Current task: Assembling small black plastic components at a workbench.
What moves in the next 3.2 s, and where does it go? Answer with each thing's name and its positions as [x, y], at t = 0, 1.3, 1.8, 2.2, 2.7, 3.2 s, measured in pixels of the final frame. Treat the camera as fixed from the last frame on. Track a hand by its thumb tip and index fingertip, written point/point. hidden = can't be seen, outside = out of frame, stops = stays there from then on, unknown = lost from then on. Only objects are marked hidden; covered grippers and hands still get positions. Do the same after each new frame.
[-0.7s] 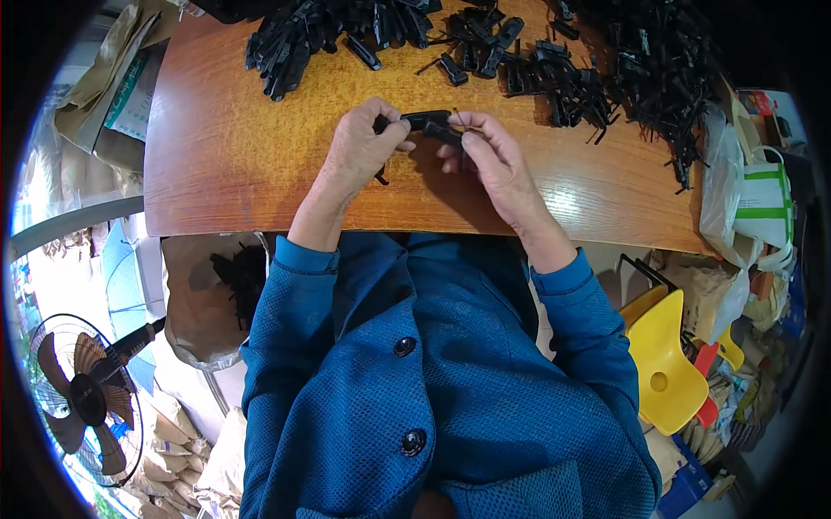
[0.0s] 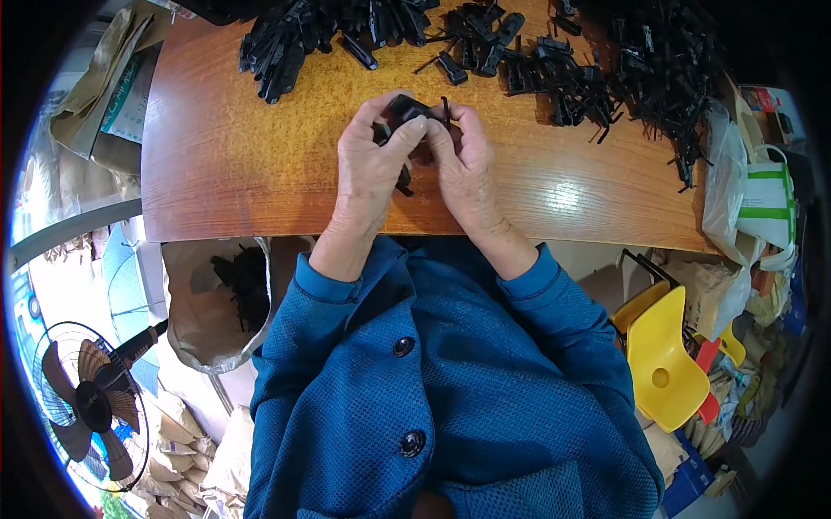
black oblong plastic shell: [358, 51] [358, 51] [342, 61] [331, 112] [356, 169] [370, 145]
black plastic part with thin stem: [451, 67] [430, 48] [428, 66] [366, 100] hidden hidden
left hand: [419, 123]/[409, 109] [221, 194]/[213, 180] [343, 66]/[329, 45] [331, 129]/[321, 102] [340, 168]/[349, 145] [372, 153]/[364, 126]
right hand: [429, 126]/[432, 118] [461, 66]/[429, 57] [450, 91]/[430, 84] [375, 117]/[378, 100] [373, 181]/[363, 171] [393, 158]/[394, 152]

